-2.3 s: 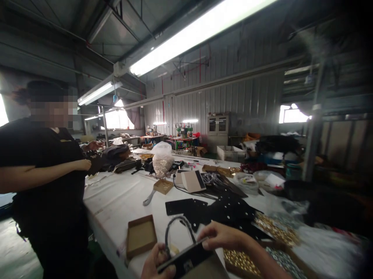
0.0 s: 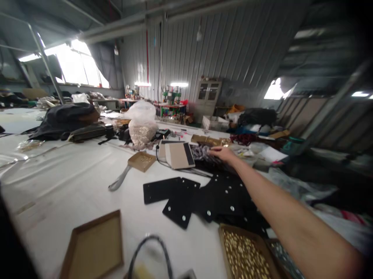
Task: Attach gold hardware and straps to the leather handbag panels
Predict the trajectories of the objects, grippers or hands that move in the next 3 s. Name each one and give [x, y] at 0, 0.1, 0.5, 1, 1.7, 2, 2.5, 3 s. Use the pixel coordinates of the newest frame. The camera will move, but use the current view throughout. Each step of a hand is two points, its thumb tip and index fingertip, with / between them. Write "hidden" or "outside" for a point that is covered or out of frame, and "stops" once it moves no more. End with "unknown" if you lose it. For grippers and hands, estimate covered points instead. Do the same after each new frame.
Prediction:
right hand: [210, 144]/[215, 148] [214, 144]/[215, 151] outside/[176, 270] outside/[182, 267] outside unknown

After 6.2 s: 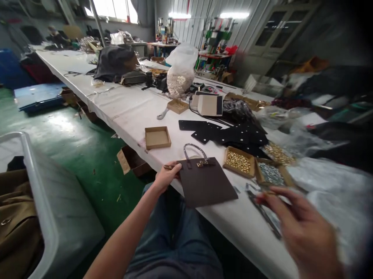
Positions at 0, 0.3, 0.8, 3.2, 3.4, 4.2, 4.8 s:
brown leather handbag panel with handle: [205, 182] [195, 184] [192, 184] hidden hidden [189, 193] [194, 191]
small gold strap loop: [262, 191] [187, 163] [184, 169] hidden hidden [173, 174] hidden
small gold strap loop: hidden hidden hidden outside outside [203, 167] [208, 166]
right hand: [242, 186]/[243, 180] [189, 163]/[189, 161] [185, 167]/[187, 165] outside outside [206, 171]/[200, 167] [211, 166]/[207, 164]

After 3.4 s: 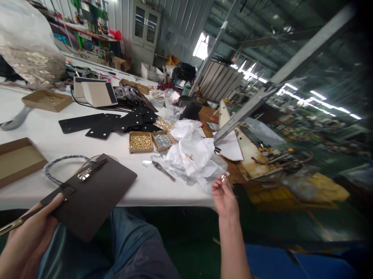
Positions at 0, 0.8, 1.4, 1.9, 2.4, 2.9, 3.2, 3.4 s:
brown leather handbag panel with handle: hidden [67, 217] [82, 205] [83, 204] [87, 202] [93, 198] [94, 200] [79, 205]
small gold strap loop: [223, 178] [79, 173] [95, 165] [95, 166] [99, 167] [98, 165] [96, 168] hidden
right hand: [222, 178]/[220, 174] [82, 176]/[78, 174] [97, 164]/[94, 164] [97, 166]/[96, 166] [100, 168]/[98, 169] [101, 168]/[98, 172] [97, 169]/[95, 170] [101, 166]/[125, 144]

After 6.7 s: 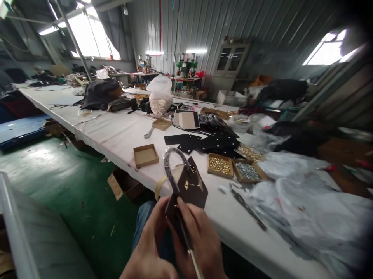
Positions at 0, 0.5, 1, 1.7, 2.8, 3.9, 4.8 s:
brown leather handbag panel with handle: [189, 198] [197, 240] [193, 193] [190, 187] [191, 188] [186, 193] [187, 194]
small silver backing plate: hidden hidden hidden hidden [231, 185] [169, 175] [171, 175]
left hand: outside/[170, 199] [157, 213]/[164, 199] [171, 171]/[163, 181] [172, 170]/[169, 178] [172, 175]/[169, 178] stops
right hand: [180, 225]/[180, 200] [229, 219]/[221, 218] [203, 174]/[205, 179] [199, 172]/[202, 179] [236, 188]/[234, 185] [173, 180]/[169, 174] [173, 178]/[171, 177]

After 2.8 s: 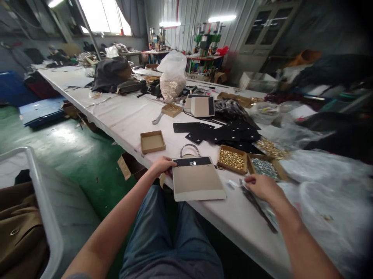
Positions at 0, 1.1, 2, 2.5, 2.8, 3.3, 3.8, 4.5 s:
brown leather handbag panel with handle: [197, 179] [191, 184] stops
small silver backing plate: [243, 181] [175, 164] stops
right hand: [248, 184]/[246, 182] [178, 169]/[175, 163] [179, 168]/[176, 166] [179, 167]/[176, 166] [184, 162]/[182, 157] [177, 164]/[179, 164] [179, 165]/[178, 163] [180, 165]/[178, 165]

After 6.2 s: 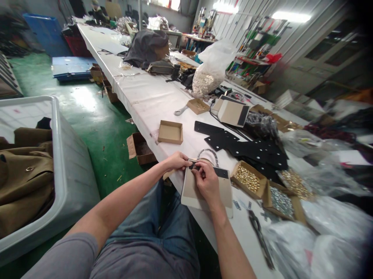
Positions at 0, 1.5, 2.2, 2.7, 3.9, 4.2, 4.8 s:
brown leather handbag panel with handle: [205, 190] [214, 191] [211, 189] stops
small silver backing plate: hidden hidden [243, 204] [256, 192] [230, 177] stops
left hand: [194, 165]/[188, 168] [198, 161]/[190, 165] [210, 162]/[204, 161] [222, 166]/[218, 160] [224, 176]/[219, 172] stops
right hand: [196, 169]/[196, 166] [247, 190]/[242, 186] [249, 209]/[245, 204] [260, 195]/[253, 193] [233, 183]/[228, 179] [233, 184]/[227, 179] [240, 181]/[236, 174]

